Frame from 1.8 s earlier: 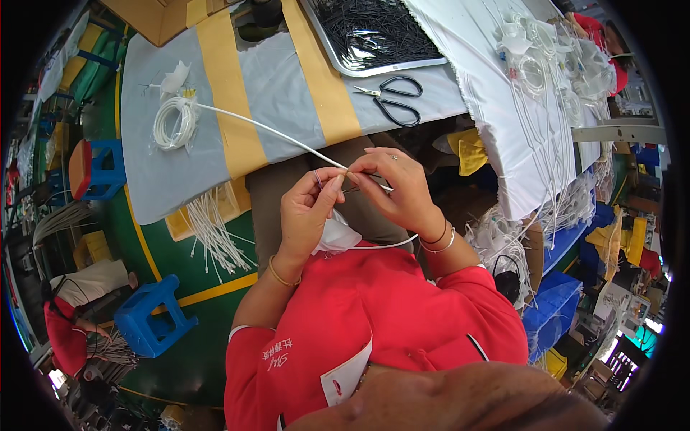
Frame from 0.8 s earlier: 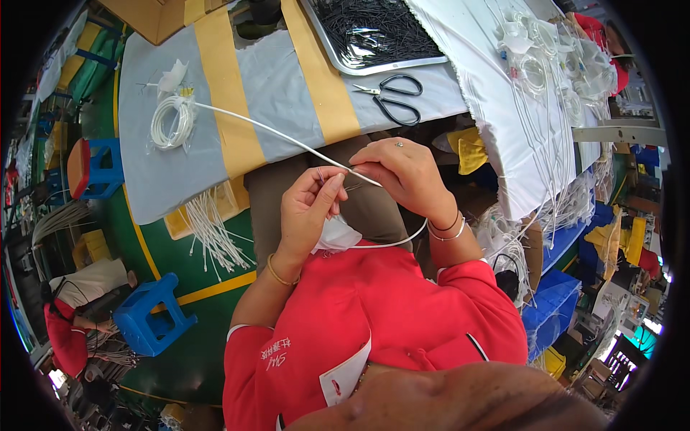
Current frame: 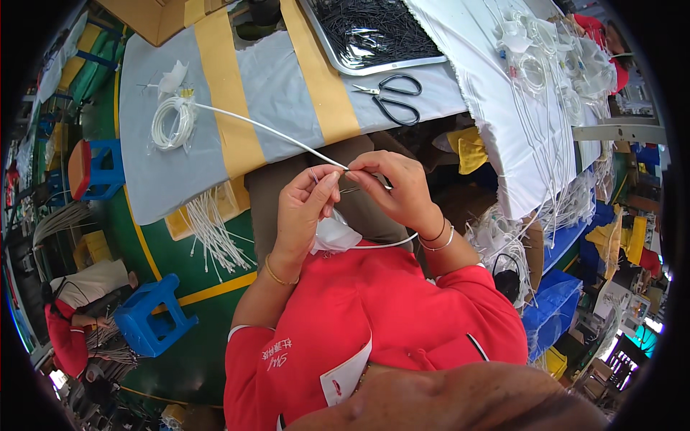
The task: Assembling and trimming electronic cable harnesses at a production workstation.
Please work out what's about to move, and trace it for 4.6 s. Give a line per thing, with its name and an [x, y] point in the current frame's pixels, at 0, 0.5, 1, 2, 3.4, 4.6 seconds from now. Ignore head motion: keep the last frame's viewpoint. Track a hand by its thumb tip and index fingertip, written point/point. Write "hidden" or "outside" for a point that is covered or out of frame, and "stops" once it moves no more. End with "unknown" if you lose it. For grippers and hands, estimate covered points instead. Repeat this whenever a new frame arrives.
white cable harness with bagged coil: [335, 235] [335, 235] [335, 235] [337, 235] [335, 235] [268, 147]
right hand: [355, 177]/[358, 168] [357, 174]/[357, 168] [357, 174]/[358, 168] [350, 179]/[347, 173] [337, 187]/[334, 182] [362, 143]/[355, 140]

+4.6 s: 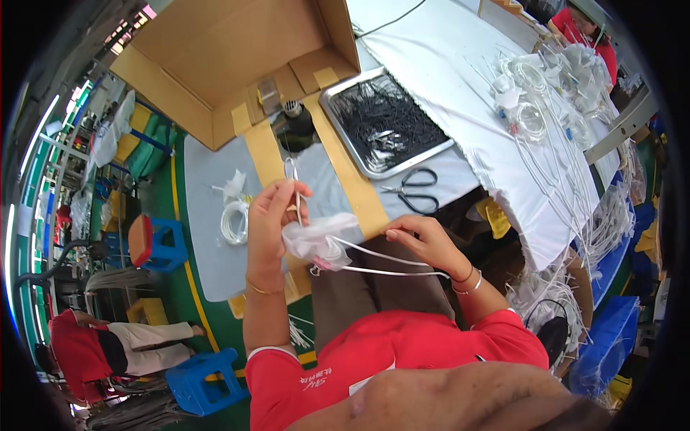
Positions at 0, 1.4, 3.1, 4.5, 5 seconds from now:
white cable harness with bagged coil: [318, 246] [289, 178] [286, 174] [281, 186] [281, 188]
left hand: [287, 184]/[303, 189] [285, 118]/[292, 123] unknown

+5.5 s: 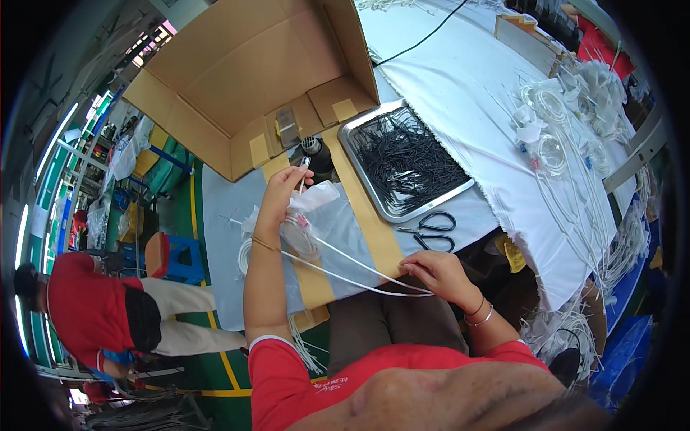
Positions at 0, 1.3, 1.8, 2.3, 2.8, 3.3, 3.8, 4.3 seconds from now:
white cable harness with bagged coil: [300, 230] [247, 262] stops
white cable harness with bagged coil: hidden hidden hidden hidden hidden [557, 100] [449, 289] [308, 326]
left hand: [302, 167]/[311, 174] [297, 279]/[294, 274] [382, 317]/[392, 319] [386, 320]/[398, 320] [390, 324]/[403, 322] [399, 321]/[408, 320] [361, 299]/[391, 279] [258, 330]/[287, 313]

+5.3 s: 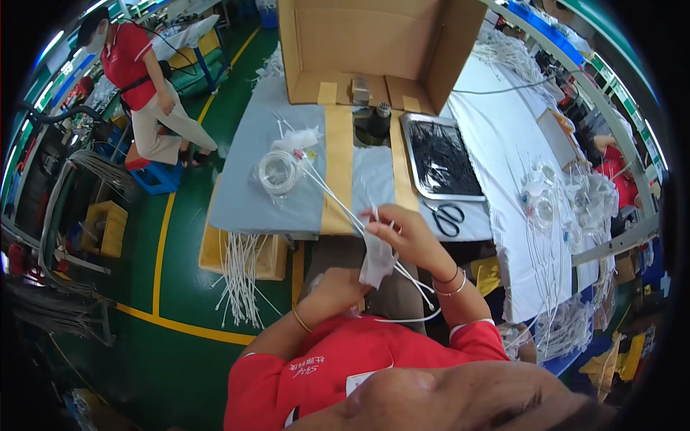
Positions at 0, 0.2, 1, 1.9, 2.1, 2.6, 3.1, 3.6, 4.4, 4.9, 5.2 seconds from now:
white cable harness with bagged coil: [350, 296] [343, 296] [337, 304] [331, 294] [343, 290] [353, 284] [352, 292] [358, 292] stops
black-handled scissors: [444, 217] [444, 217] [444, 217] [444, 217] [444, 217] [444, 215] [438, 232] [433, 224] [432, 242] [420, 263] [418, 264]
left hand: [373, 279]/[366, 277] [359, 281]/[355, 272] [367, 285]/[370, 275] [367, 251]/[375, 249] [361, 244]/[370, 242] [378, 229]/[387, 223] [390, 233]/[397, 235] [402, 247]/[408, 240] [393, 241]/[400, 258] stops
right hand: [373, 226]/[369, 218] [374, 243]/[371, 245] [399, 237]/[394, 246] [419, 230]/[401, 235] [412, 229]/[394, 237] [457, 221]/[455, 208] [439, 234]/[439, 226] [427, 228]/[422, 230] [424, 243]/[420, 238] [421, 264]/[405, 272] [417, 264]/[404, 272]

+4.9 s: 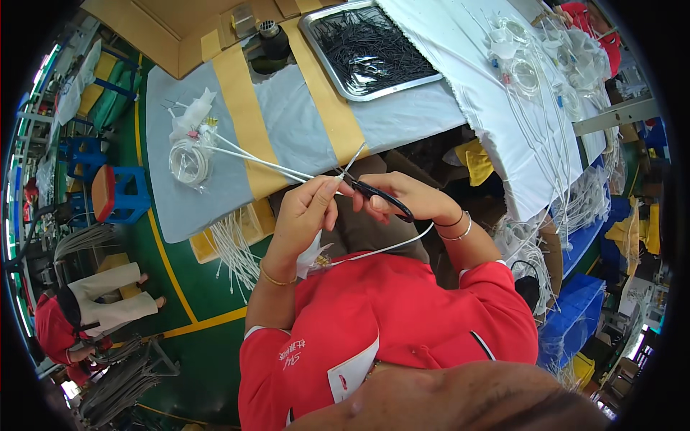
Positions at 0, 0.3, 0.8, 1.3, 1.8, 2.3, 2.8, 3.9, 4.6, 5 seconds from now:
black-handled scissors: [373, 195] [372, 196] [358, 193] [374, 157] [380, 168] [393, 158] [395, 139] [369, 200] [382, 188] [385, 153]
left hand: [332, 182]/[349, 194] [333, 183]/[349, 195] [317, 178]/[338, 190] [334, 179]/[353, 192] [344, 191]/[359, 214] [340, 179]/[358, 190] [341, 184]/[353, 179] [332, 182]/[334, 174] [320, 172]/[323, 167] [343, 178]/[344, 174]
right hand: [368, 203]/[361, 210] [365, 204]/[360, 210] [352, 203]/[366, 194] [354, 169]/[352, 171] [358, 185]/[357, 185] [365, 170]/[359, 165] [368, 143]/[368, 152] [352, 212]/[367, 205] [360, 192]/[370, 190] [359, 165]/[362, 165]

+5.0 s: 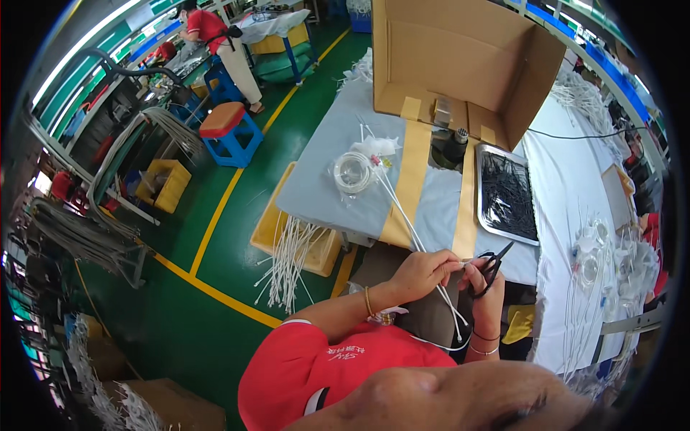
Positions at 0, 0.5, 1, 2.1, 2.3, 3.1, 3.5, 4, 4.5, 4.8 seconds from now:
white cable harness with bagged coil: [386, 314] [385, 311] [382, 312] [406, 306] [407, 303] [400, 303] [404, 303] [405, 304] [411, 303] [412, 302]
black-handled scissors: [489, 268] [480, 271] [489, 271] [501, 316] [498, 307] [488, 246] stops
left hand: [457, 266]/[456, 265] [454, 280]/[451, 290] [460, 268]/[458, 262] [449, 255]/[453, 262] [446, 250]/[452, 258] [438, 251]/[441, 246] [446, 259]/[449, 253] [450, 257]/[453, 251] [460, 246]/[461, 240] [456, 245]/[457, 238]
right hand: [469, 266]/[469, 268] [466, 275]/[462, 271] [471, 268]/[470, 261] [497, 320]/[504, 316] [495, 310]/[502, 303] [480, 257]/[485, 245] [469, 258]/[473, 245] [473, 255]/[476, 246] [469, 252]/[474, 243] [468, 251]/[472, 246]

